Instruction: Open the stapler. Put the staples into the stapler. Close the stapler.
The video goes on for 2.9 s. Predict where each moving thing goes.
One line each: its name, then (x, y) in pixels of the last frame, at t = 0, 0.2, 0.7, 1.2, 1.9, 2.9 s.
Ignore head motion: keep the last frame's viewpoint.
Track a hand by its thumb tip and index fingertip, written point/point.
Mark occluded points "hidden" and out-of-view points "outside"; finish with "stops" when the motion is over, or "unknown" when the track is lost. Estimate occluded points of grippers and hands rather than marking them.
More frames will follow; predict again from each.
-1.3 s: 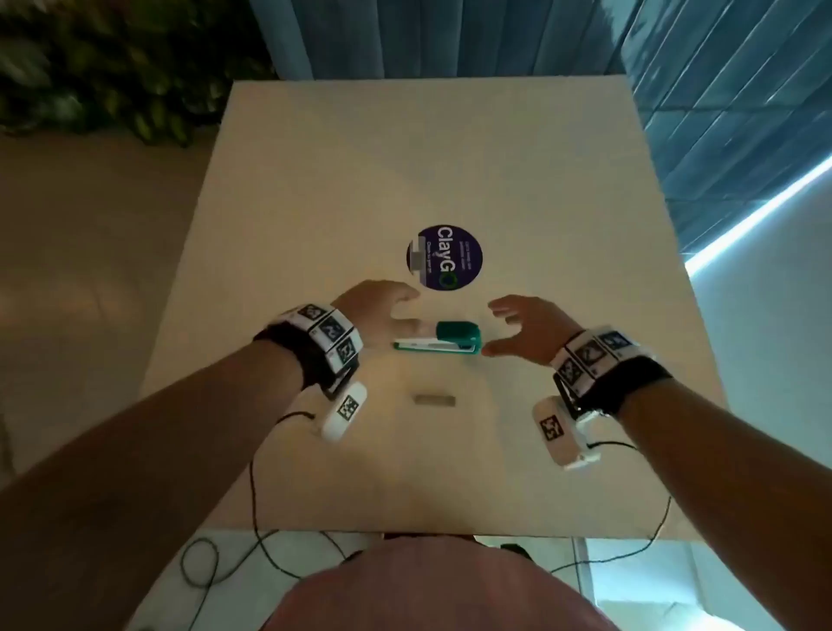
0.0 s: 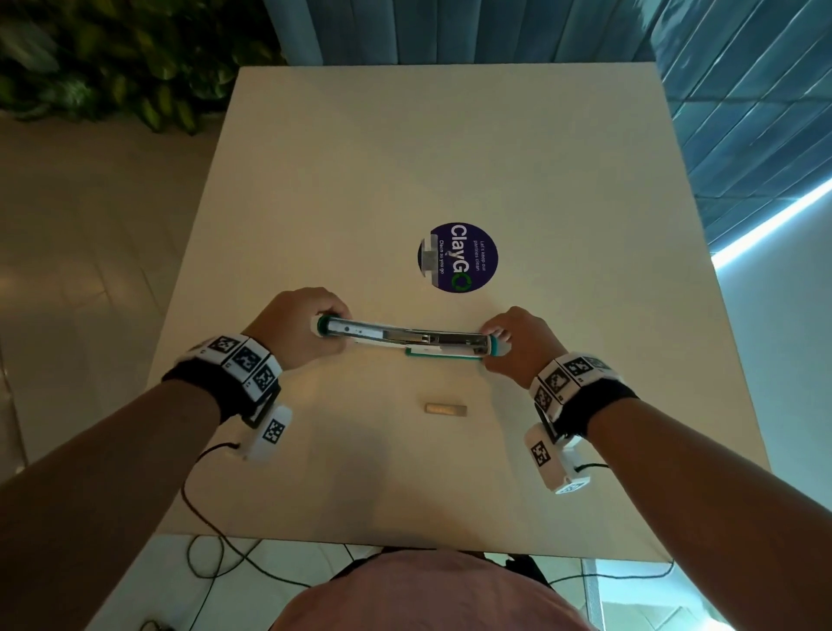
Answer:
strip of staples: (445, 409) (445, 409) hidden hidden (452, 338) hidden
right hand: (483, 362)/(480, 337) (484, 362)/(481, 335) (427, 414)/(425, 381) (445, 360)/(441, 356) (445, 332)/(439, 336) (476, 360)/(478, 328)

